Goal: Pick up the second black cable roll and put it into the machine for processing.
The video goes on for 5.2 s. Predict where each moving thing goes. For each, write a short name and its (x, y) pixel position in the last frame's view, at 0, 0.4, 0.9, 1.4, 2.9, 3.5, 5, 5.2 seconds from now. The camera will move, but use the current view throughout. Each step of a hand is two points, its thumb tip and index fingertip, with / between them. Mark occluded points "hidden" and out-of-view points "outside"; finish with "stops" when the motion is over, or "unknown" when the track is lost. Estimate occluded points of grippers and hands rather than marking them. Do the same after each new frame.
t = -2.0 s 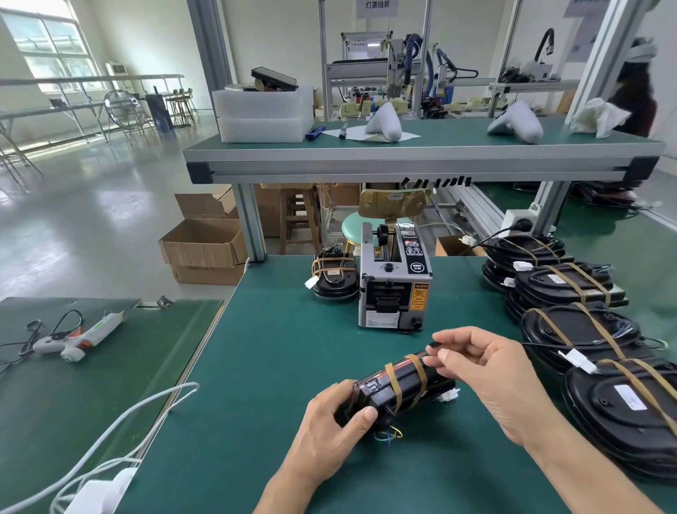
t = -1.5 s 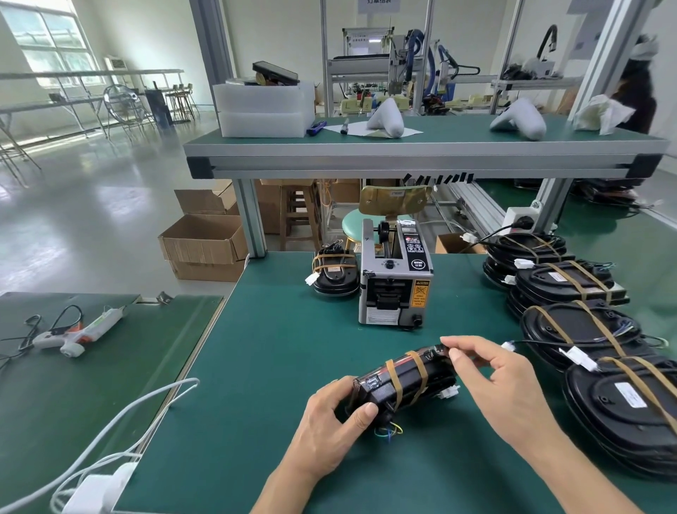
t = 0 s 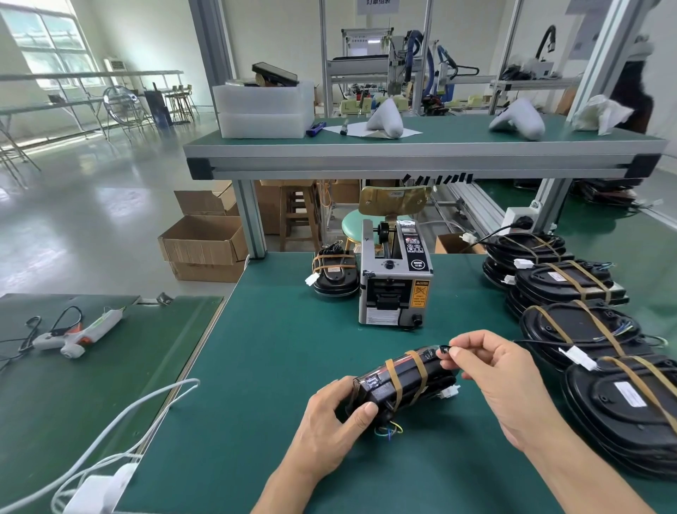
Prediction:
black oval unit with rubber bands: (402, 385) (402, 384) (403, 385) (403, 385) (402, 385) (401, 383) (386, 369) (376, 372)
left hand: (374, 394)/(367, 391) (374, 393)/(367, 391) (374, 395)/(365, 394) (375, 393)/(367, 392) (374, 394)/(367, 393) (374, 391)/(367, 388) (364, 387)/(358, 358) (366, 394)/(356, 363)
right hand: (453, 353)/(449, 349) (450, 351)/(444, 349) (434, 351)/(428, 356) (436, 350)/(433, 362) (431, 353)/(430, 342) (428, 346)/(426, 339) (405, 338)/(410, 314) (377, 341)/(389, 315)

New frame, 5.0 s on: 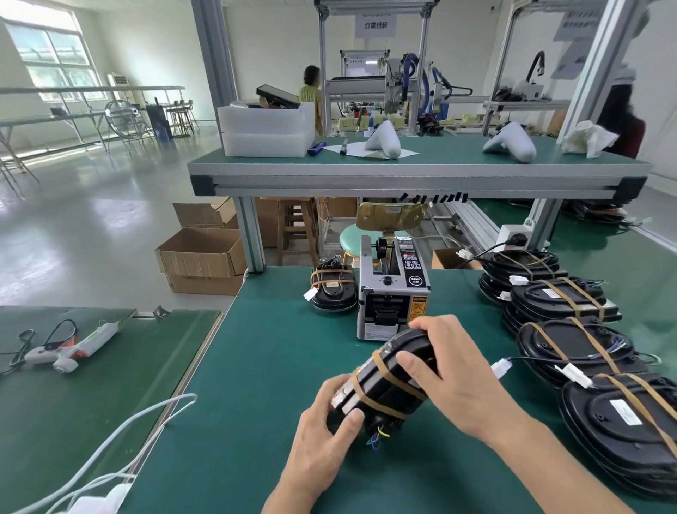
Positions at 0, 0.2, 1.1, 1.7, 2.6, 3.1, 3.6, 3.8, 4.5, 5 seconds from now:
black oval unit with rubber bands: (385, 386) (375, 389) (368, 390) (369, 391) (370, 392) stops
small piece of black tape: hidden hidden hidden hidden hidden hidden (407, 325) (393, 334) (388, 344) (387, 344)
left hand: (363, 404)/(357, 375) (365, 411)/(355, 379) (350, 399)/(350, 383) (352, 398)/(349, 384) (354, 398)/(353, 387) (355, 400)/(353, 384) (356, 399)/(351, 386) (356, 401)/(353, 390) stops
right hand: (404, 355)/(409, 331) (377, 358)/(388, 332) (406, 324)/(402, 324) (397, 313)/(396, 312) (389, 310)/(395, 312) (387, 316)/(392, 317) (412, 325)/(408, 329) (395, 333)/(395, 344) (394, 343)/(397, 355) (393, 343)/(395, 355)

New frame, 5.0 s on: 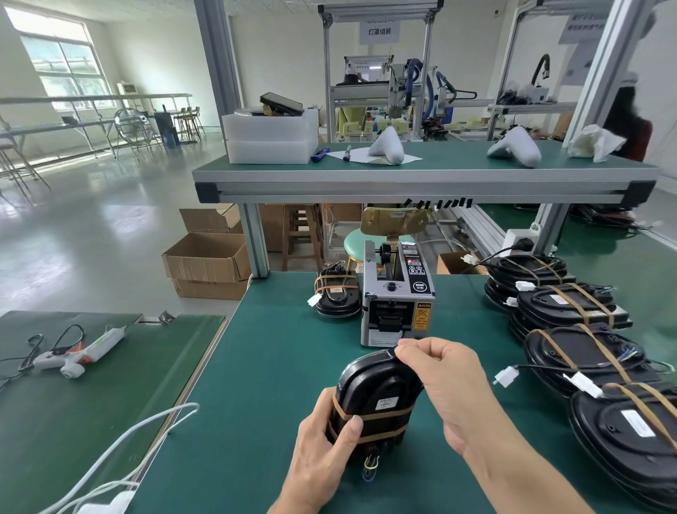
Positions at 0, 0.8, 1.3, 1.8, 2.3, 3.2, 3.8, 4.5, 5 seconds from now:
black oval unit with rubber bands: (378, 403) (377, 403) (377, 404) (377, 405) (374, 404) (367, 413) (366, 412) (366, 413) (362, 407)
small piece of black tape: hidden hidden hidden hidden hidden hidden hidden (402, 351) (385, 342)
left hand: (362, 412)/(359, 398) (362, 412)/(358, 399) (361, 411)/(358, 396) (363, 412)/(357, 394) (359, 416)/(354, 399) (355, 441)/(354, 403) (356, 437)/(354, 398) (355, 437)/(352, 402) (351, 433)/(352, 390)
right hand: (396, 351)/(399, 364) (392, 347)/(396, 359) (395, 350)/(402, 354) (410, 354)/(404, 352) (403, 349)/(398, 349) (404, 324)/(396, 320) (395, 318)/(397, 318) (404, 355)/(402, 360) (392, 350)/(382, 350)

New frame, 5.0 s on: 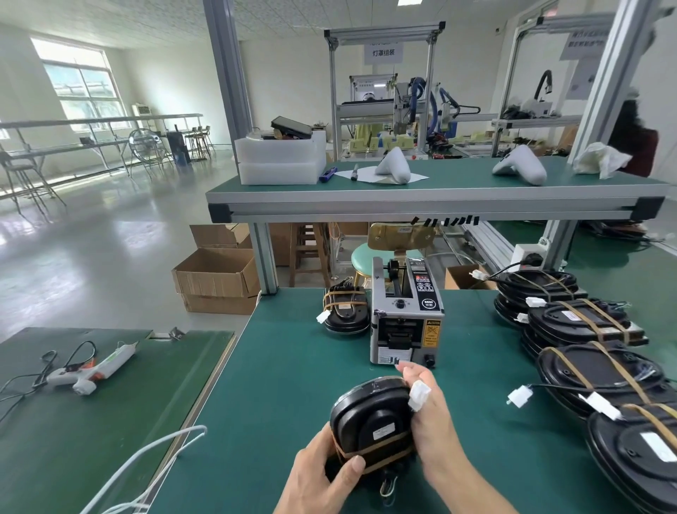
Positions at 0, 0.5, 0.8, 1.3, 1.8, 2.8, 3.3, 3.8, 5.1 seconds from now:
black oval unit with rubber bands: (373, 428) (394, 430) (384, 436) (382, 446) (380, 444) (378, 442) (377, 443) (376, 443) (399, 440)
small piece of black tape: (396, 361) (365, 367) (397, 363) hidden hidden hidden hidden hidden hidden
left hand: (362, 454)/(363, 410) (357, 454)/(356, 406) (365, 450)/(362, 422) (369, 458)/(367, 429) stops
right hand: (402, 370)/(392, 369) (361, 394)/(364, 365) (396, 377)/(398, 364) (385, 421)/(389, 441) (386, 418)/(388, 439) (384, 419)/(390, 438) (384, 419)/(390, 436) (380, 418)/(388, 434) (411, 351)/(404, 358)

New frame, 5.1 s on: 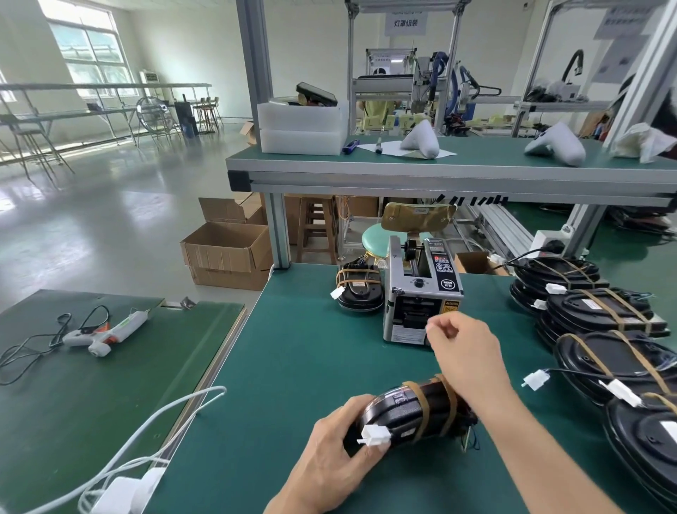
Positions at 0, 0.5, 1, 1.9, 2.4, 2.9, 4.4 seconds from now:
right hand: (431, 329)/(424, 336) (428, 320)/(424, 315) (417, 314)/(425, 315) (462, 361)/(463, 371) (466, 374)/(468, 389) (461, 375)/(463, 382) (461, 377)/(469, 386)

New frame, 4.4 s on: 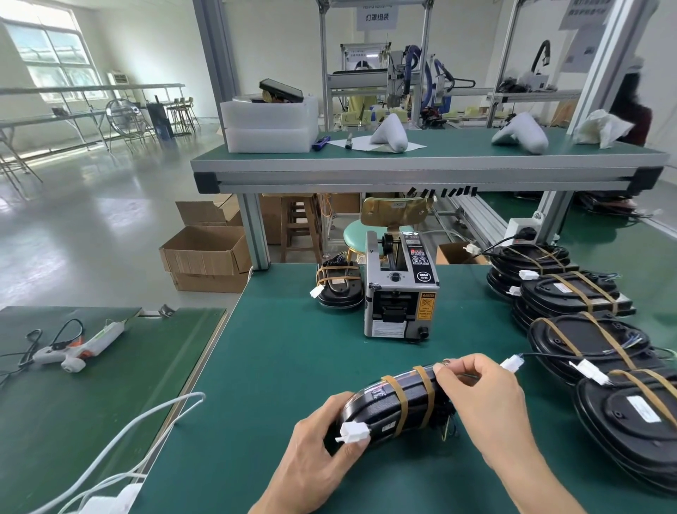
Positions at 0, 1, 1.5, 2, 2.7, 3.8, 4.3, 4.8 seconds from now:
black oval unit with rubber bands: (397, 406) (395, 403) (402, 387) (364, 392) (385, 396) (381, 393) (384, 397) (388, 398)
left hand: (365, 428)/(361, 397) (367, 428)/(360, 394) (364, 439)/(356, 383) stops
right hand: (438, 367)/(446, 376) (440, 359)/(422, 370) (410, 335)/(416, 350) (343, 369)/(359, 363) (410, 313)/(404, 308) (399, 306)/(397, 309) (397, 336)/(398, 336) (420, 330)/(421, 338)

